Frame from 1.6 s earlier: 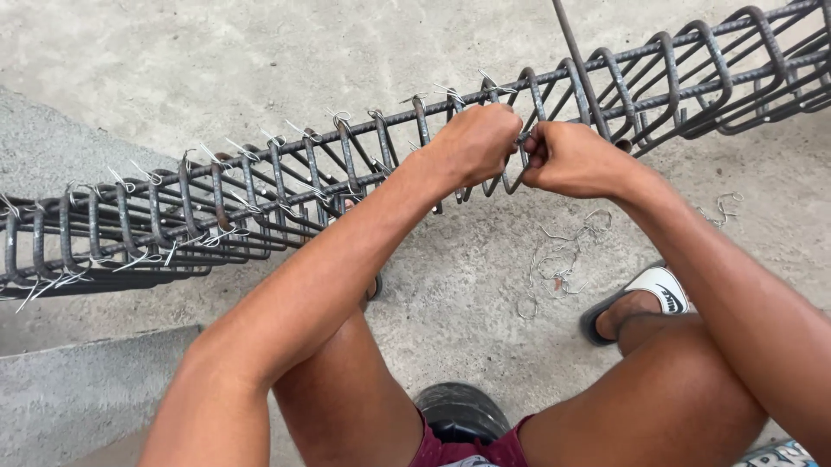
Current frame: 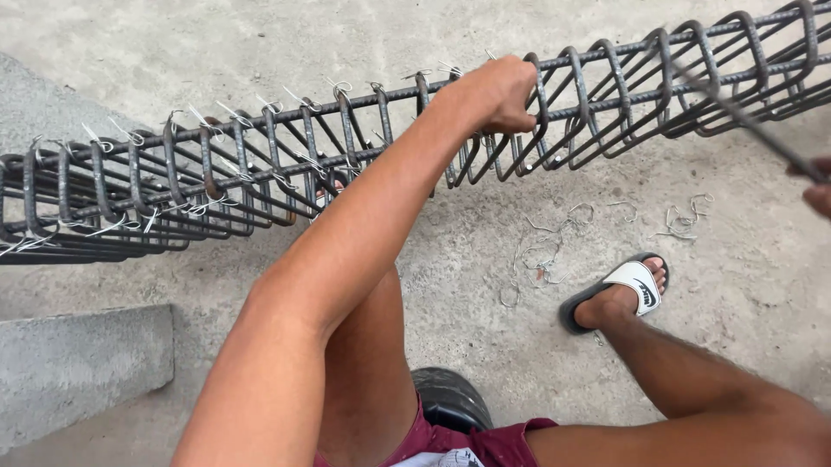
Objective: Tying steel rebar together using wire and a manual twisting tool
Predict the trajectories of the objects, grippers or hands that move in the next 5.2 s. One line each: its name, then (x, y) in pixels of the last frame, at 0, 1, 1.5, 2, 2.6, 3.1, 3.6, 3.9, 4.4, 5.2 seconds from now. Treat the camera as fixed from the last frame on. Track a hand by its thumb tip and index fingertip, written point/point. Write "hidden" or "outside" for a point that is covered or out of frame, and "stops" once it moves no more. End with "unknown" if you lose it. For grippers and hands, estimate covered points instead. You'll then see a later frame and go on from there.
T-handled steel hook tool: (747, 121) (607, 197) (587, 206) (573, 213) (562, 218) (573, 208) (585, 221) (590, 220) (587, 207) (571, 126)
left hand: (517, 120)/(508, 114) (511, 114)/(508, 103) (511, 114)/(508, 106) (519, 109)/(503, 101) (514, 105)/(504, 111) (487, 97)/(502, 110) (483, 103)/(501, 108) (482, 102)/(502, 107) (489, 110)/(499, 106) (496, 181)/(465, 200)
right hand: (802, 192)/(783, 175) (669, 244)/(659, 232) (642, 268)/(633, 254) (595, 302)/(622, 284) (590, 281)/(603, 274) (611, 271)/(589, 283) (622, 262)/(630, 279) (636, 248)/(642, 263) (631, 255)/(634, 280) (610, 180)/(597, 207)

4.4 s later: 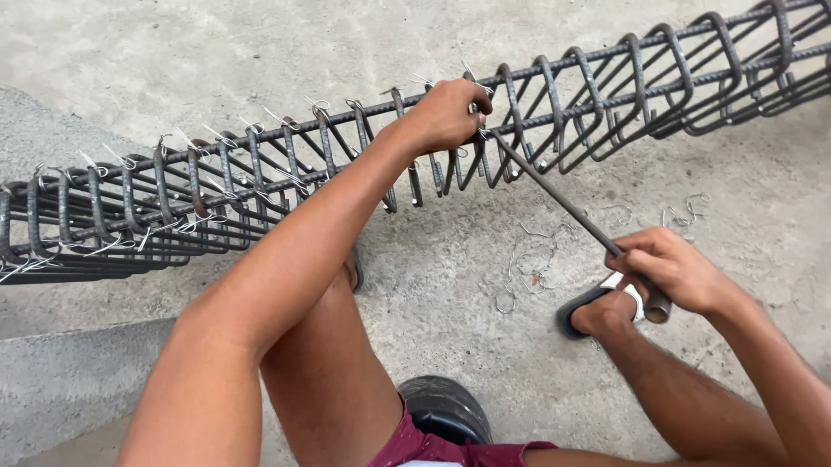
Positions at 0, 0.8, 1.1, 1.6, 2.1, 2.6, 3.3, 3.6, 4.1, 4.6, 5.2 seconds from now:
T-handled steel hook tool: (578, 215) (554, 117) (540, 118) (551, 121) (509, 137) (496, 133) (495, 123) (492, 125) (515, 135) (535, 115) (566, 89)
left hand: (479, 121)/(489, 117) (486, 191)/(455, 211) (502, 215)/(466, 168) (504, 202)/(472, 161) (503, 202)/(481, 171) (496, 203)/(482, 175) (496, 196)/(481, 182) (497, 213)/(472, 198) (493, 225)/(478, 201) (491, 236)/(487, 203) (454, 268)/(450, 268)
right hand: (624, 263)/(629, 288) (600, 188)/(589, 215) (588, 185)/(575, 211) (591, 183)/(587, 217) (524, 202)/(520, 230) (493, 210)/(493, 231) (503, 196)/(496, 220) (510, 189)/(508, 223) (533, 201)/(535, 228) (551, 184)/(552, 217) (579, 178)/(577, 207)

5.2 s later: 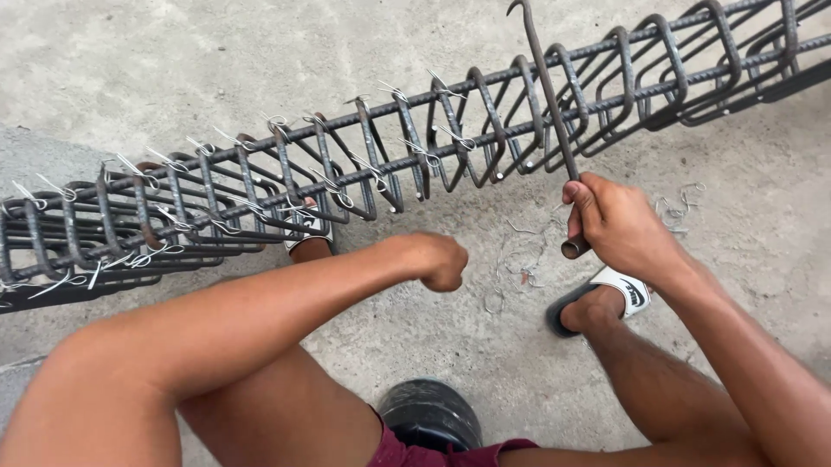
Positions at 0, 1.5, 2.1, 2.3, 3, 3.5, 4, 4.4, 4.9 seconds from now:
T-handled steel hook tool: (554, 110) (669, 54) (665, 46) (645, 35) (605, 51) stops
short silver tie wire: hidden (511, 261) (528, 246) (540, 235) (554, 191) (560, 238) (558, 233) (604, 158) (555, 181)
left hand: (442, 278)/(438, 276) (506, 249)/(505, 246) (482, 279)/(485, 284) (500, 262)/(514, 273) (525, 173)/(534, 184) (537, 239)/(514, 273) (537, 239)/(516, 264) (563, 195)/(563, 224) (557, 131)/(553, 178)
right hand: (571, 191)/(569, 221) (667, 116)/(685, 95) (649, 76)/(665, 71) (643, 65)/(662, 56) (590, 212)/(562, 236) (603, 251)/(591, 245) (596, 256)/(596, 234) (608, 184)/(587, 176) (571, 216)/(559, 204)

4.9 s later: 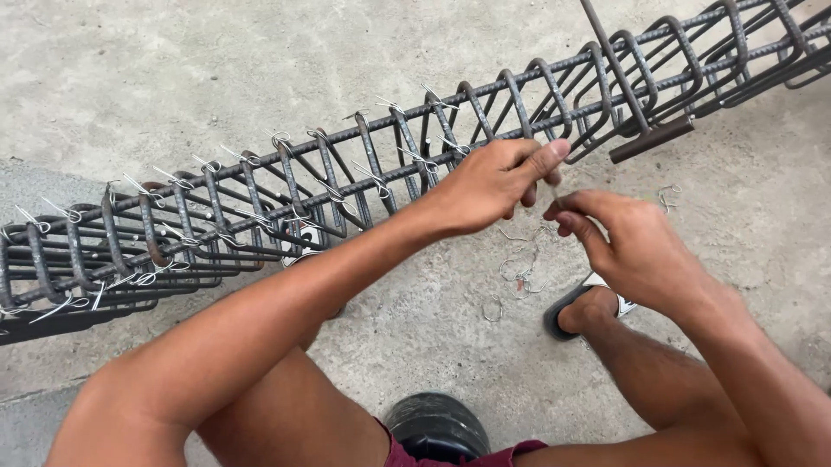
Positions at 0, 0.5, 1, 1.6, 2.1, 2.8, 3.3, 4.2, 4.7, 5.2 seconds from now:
short silver tie wire: (556, 192) (561, 205) (562, 179) (567, 190) (562, 190) (570, 177) (569, 177) (575, 160) (564, 126) (530, 135)
left hand: (560, 145)/(552, 189) (567, 197)/(525, 219) (573, 158)/(540, 191) (568, 175)/(534, 216) (594, 213)/(542, 225) (589, 186)/(551, 204) (575, 156)/(542, 198) (567, 136)/(537, 174) (554, 111)/(541, 149) (506, 102)/(494, 138)
right hand: (572, 225)/(559, 213) (585, 213)/(576, 236) (586, 195)/(579, 217) (570, 197)/(573, 224) (574, 197)/(591, 227) (580, 182)/(579, 217) (584, 185)/(570, 206) (605, 170)/(604, 200) (583, 122)/(598, 158) (555, 140)/(576, 143)

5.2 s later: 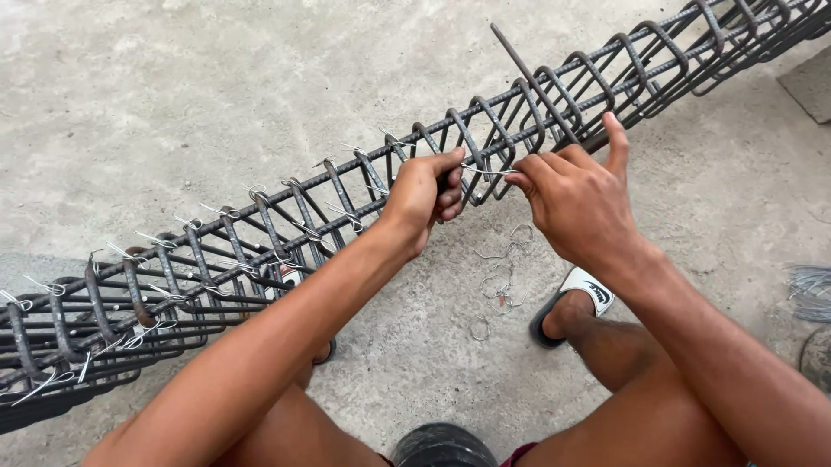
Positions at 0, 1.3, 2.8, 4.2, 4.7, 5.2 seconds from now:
short silver tie wire: (484, 171) (500, 163) hidden (385, 143) hidden hidden
left hand: (458, 148)/(454, 179) (474, 138)/(473, 181) (377, 153)/(377, 158) (382, 142)/(391, 141) (386, 132)/(393, 133) (388, 163)/(381, 165)
right hand: (507, 172)/(525, 171) (529, 169)/(533, 199) (458, 167)/(465, 171) (426, 176)/(427, 173) (424, 168)/(430, 166) (426, 167)/(431, 164)

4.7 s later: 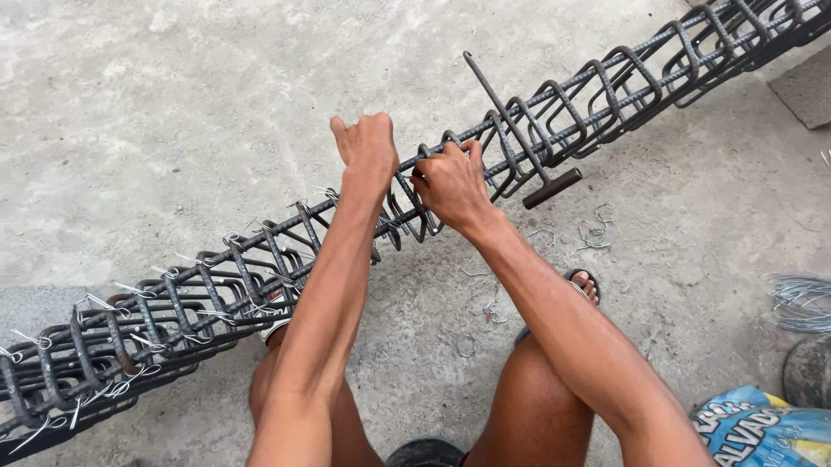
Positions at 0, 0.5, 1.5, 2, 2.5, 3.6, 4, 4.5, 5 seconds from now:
T-handled steel hook tool: (512, 126) (512, 126) (512, 126) (512, 126) (512, 126) (510, 120) (515, 120) (521, 176) (474, 226)
left hand: (378, 144)/(385, 144) (380, 176)/(374, 177) (374, 157)/(370, 155) (395, 148)/(391, 151) (411, 169)/(391, 152) (409, 156)/(392, 134) (402, 154)/(395, 141) (385, 135)/(395, 137) (400, 115)/(404, 121)
right hand: (415, 181)/(422, 179) (418, 181)/(422, 177) (420, 175)/(425, 173) (421, 156)/(418, 158) (419, 164)/(420, 162) (521, 156)/(538, 138) (537, 162)/(547, 143) (570, 220)/(564, 220) (535, 270)/(515, 267)

